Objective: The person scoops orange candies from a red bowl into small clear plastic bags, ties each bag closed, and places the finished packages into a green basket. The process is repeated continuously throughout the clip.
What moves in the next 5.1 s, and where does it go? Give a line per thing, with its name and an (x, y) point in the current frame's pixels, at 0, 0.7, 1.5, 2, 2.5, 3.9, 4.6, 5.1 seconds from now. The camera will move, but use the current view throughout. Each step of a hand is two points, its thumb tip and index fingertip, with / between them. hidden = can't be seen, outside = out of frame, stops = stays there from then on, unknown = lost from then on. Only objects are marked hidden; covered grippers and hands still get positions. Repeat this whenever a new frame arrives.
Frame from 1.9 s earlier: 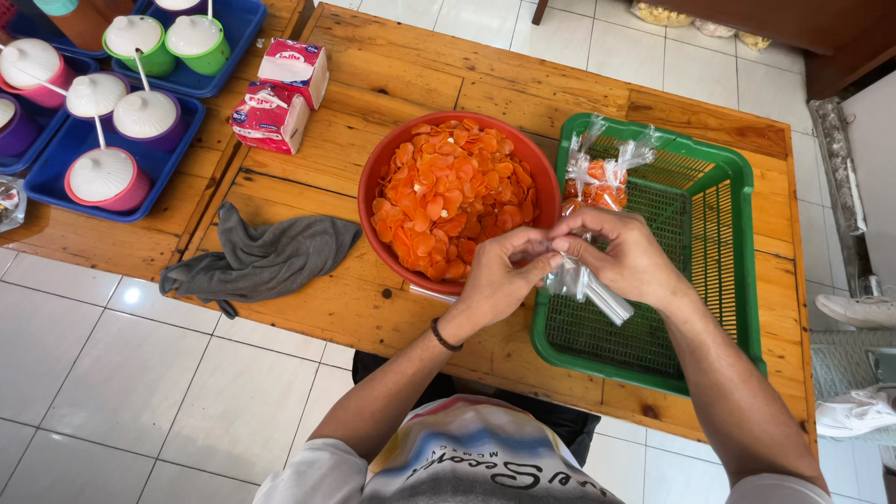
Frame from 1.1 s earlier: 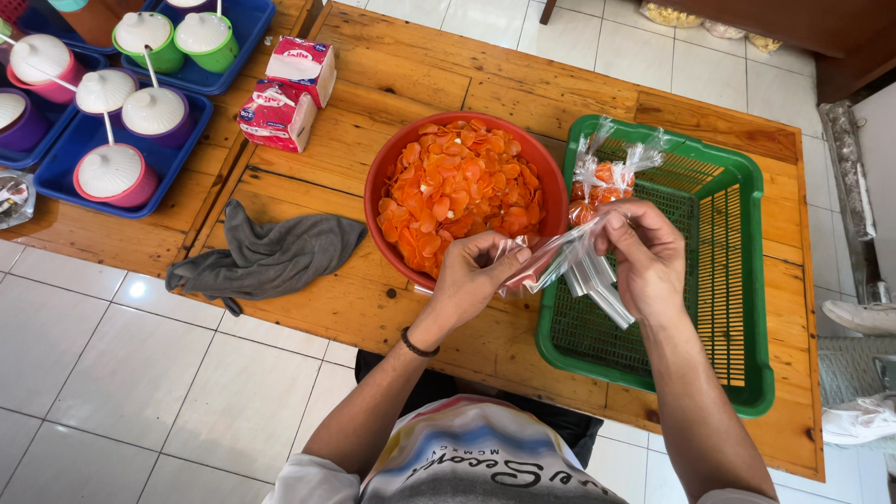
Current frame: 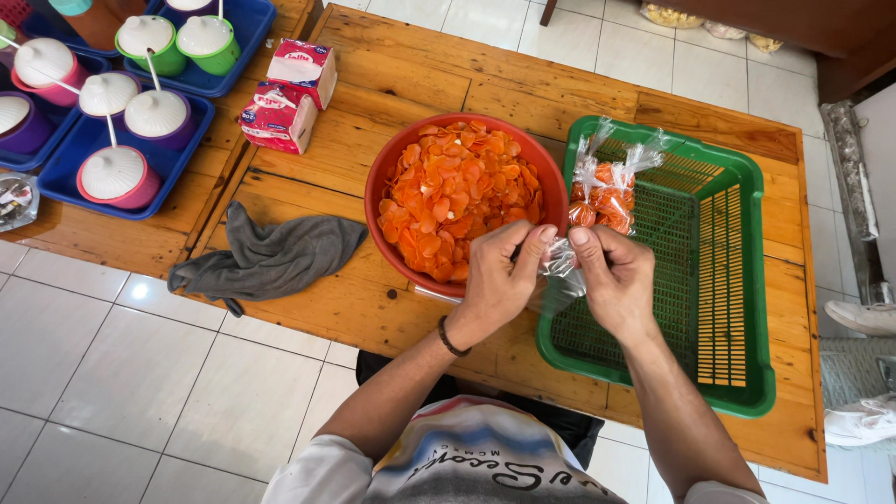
clear plastic bag: (561, 265) (553, 238) (560, 243) (542, 232) (556, 243) (515, 257) (495, 250) (484, 250)
left hand: (551, 227)/(552, 256) (558, 249)/(536, 239) (562, 269)/(556, 243) (545, 255)/(534, 263) (550, 260)/(540, 236) (515, 245)/(521, 239) (479, 240)/(485, 234) (466, 239)/(472, 234)
right hand: (575, 230)/(569, 263) (561, 238)/(566, 231) (579, 235)/(588, 226) (567, 242)/(576, 231) (568, 238)/(575, 228) (525, 262)/(524, 258) (514, 263)/(513, 237) (508, 241)/(500, 226)

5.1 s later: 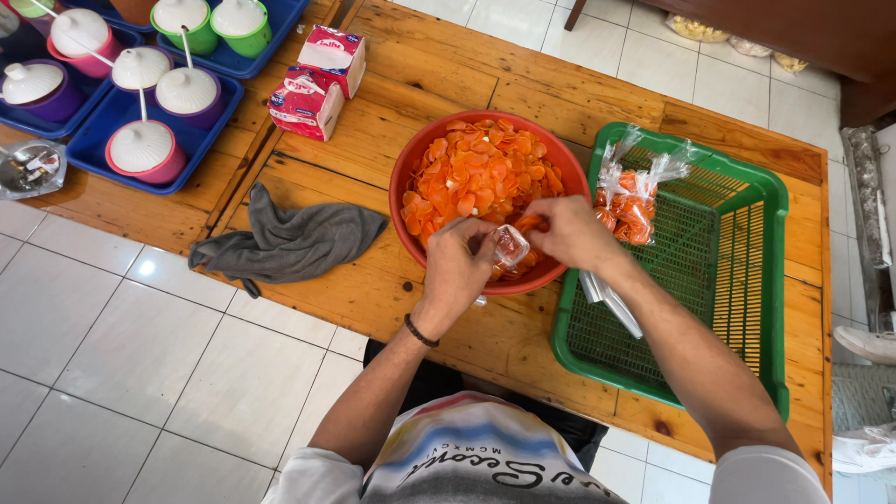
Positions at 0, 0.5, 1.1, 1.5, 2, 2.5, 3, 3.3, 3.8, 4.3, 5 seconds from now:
left hand: (493, 237)/(499, 231) (494, 236)/(501, 233) (495, 230)/(501, 227) (489, 235)/(496, 233) (484, 232)/(491, 232) (489, 228)/(495, 226) (483, 230)/(490, 229) (485, 230)/(490, 227) (483, 227)/(491, 226) (476, 227)/(484, 224) (483, 221)/(488, 221)
right hand: (531, 241)/(524, 226) (521, 251)/(510, 227) (523, 265)/(512, 250) (540, 237)/(533, 219) (519, 230)/(512, 213) (502, 232)/(508, 223) (516, 263)/(512, 249) (529, 241)/(524, 229) (508, 240)/(501, 229) (503, 270)/(507, 246) (503, 240)/(495, 220)

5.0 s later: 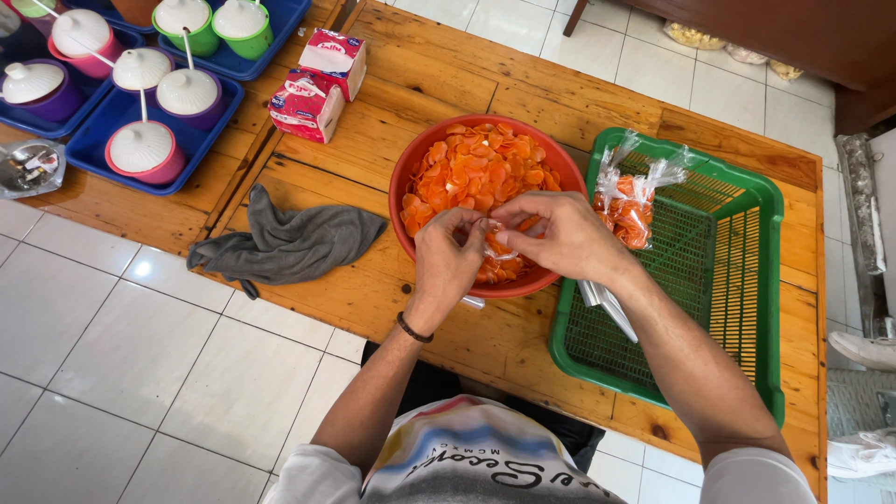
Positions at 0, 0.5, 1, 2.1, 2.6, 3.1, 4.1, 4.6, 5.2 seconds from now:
clear plastic bag: (498, 248) (497, 248) (499, 248) (522, 231) (511, 242) (514, 236) (527, 236) (516, 248) (513, 258)
left hand: (482, 223)/(487, 223) (481, 228)/(485, 224) (482, 229)/(488, 222) (480, 209)/(478, 187) (501, 221)/(512, 215) (499, 234)/(497, 221) (522, 241)/(517, 228) (517, 238)/(518, 234) (516, 245)/(518, 237)
right hand: (502, 242)/(494, 222) (522, 221)/(516, 210) (525, 245)/(518, 234) (520, 220)/(521, 203) (505, 261)/(516, 239) (650, 151)/(627, 184) (576, 196)/(581, 189) (526, 252)/(544, 185) (537, 244)/(538, 238)

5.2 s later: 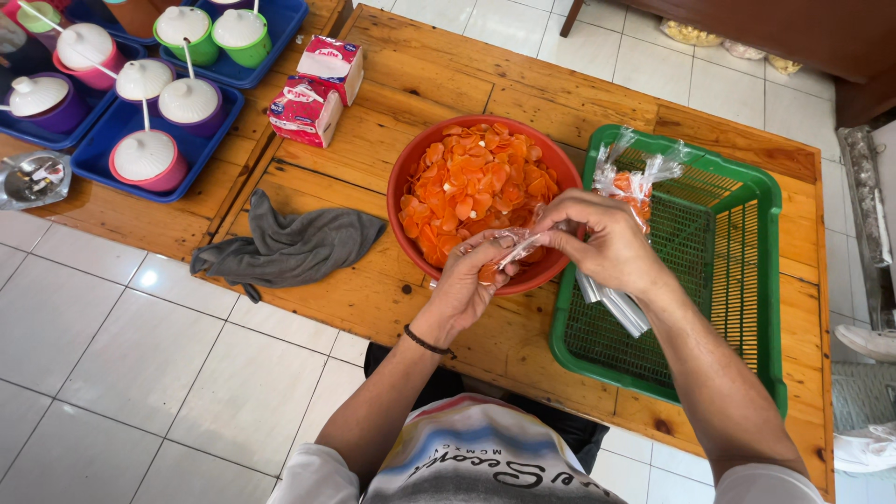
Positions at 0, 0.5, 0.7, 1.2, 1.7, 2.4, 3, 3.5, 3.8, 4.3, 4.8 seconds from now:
clear plastic bag: (510, 253) (527, 243) (520, 252) (545, 239) (559, 237) (522, 215) (521, 220) (525, 228) (525, 262) (528, 255) (539, 227)
left hand: (512, 241)/(515, 234) (511, 243)/(516, 235) (518, 247)/(522, 239) (535, 245)/(542, 212) (555, 244)/(553, 245) (527, 216)/(528, 222) (523, 211)/(521, 224) (530, 228)/(522, 236) (536, 248)/(532, 251) (530, 249)/(531, 244) (525, 213)/(516, 212)
right hand: (532, 239)/(532, 232) (565, 262)/(556, 176) (553, 229)/(553, 214) (559, 195)/(554, 194) (584, 185)/(578, 192) (530, 257)/(528, 240) (525, 257)/(539, 214) (553, 244)/(547, 233) (543, 243)/(526, 227) (583, 223)/(565, 231) (526, 252)/(530, 257)

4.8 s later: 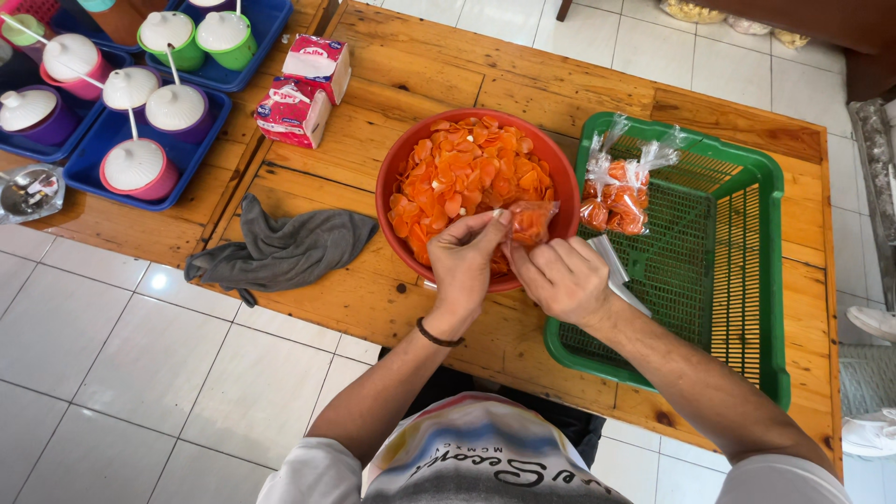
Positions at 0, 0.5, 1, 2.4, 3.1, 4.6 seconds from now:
clear plastic bag: (526, 224) (514, 250) (521, 263) (541, 256) (533, 242) (628, 231)
left hand: (512, 210)/(503, 209) (527, 240)/(520, 229) (529, 244)/(527, 240) (544, 241)/(544, 235) (527, 233)/(523, 225) (553, 256)/(556, 251)
right hand: (512, 251)/(517, 255) (524, 227)/(524, 234) (531, 248)/(528, 214) (547, 207)/(545, 215) (522, 272)/(524, 223) (583, 279)/(618, 257)

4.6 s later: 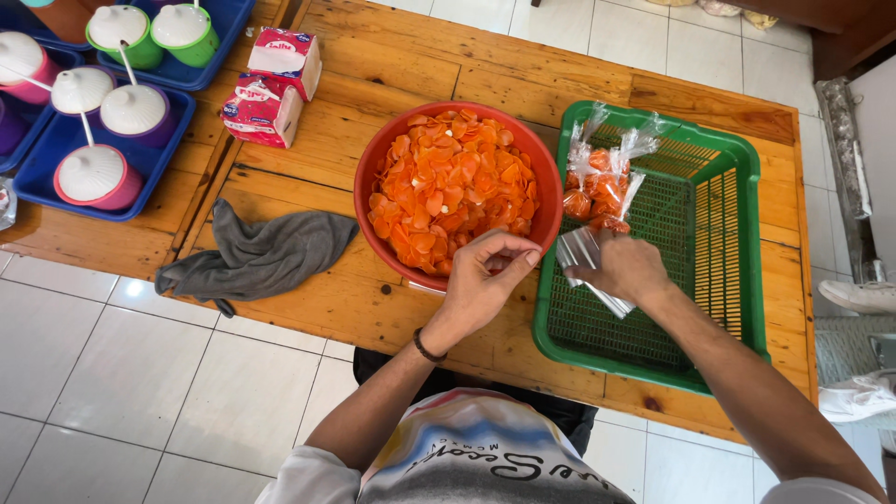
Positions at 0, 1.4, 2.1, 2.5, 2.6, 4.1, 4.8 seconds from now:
clear plastic bag: (580, 255) (573, 276) (587, 264) (605, 273) (607, 272) (579, 287) (565, 281)
left hand: (537, 254)/(540, 248) (566, 263)/(583, 223) (547, 230)/(549, 228) (572, 243)/(573, 247) (577, 245)/(577, 252) (584, 261)/(588, 259) (558, 245)/(560, 264)
right hand: (568, 272)/(601, 248) (575, 244)/(580, 269) (623, 268)/(624, 266) (677, 267)/(671, 271) (684, 268)/(680, 274) (583, 272)/(590, 248) (566, 269)/(563, 276)

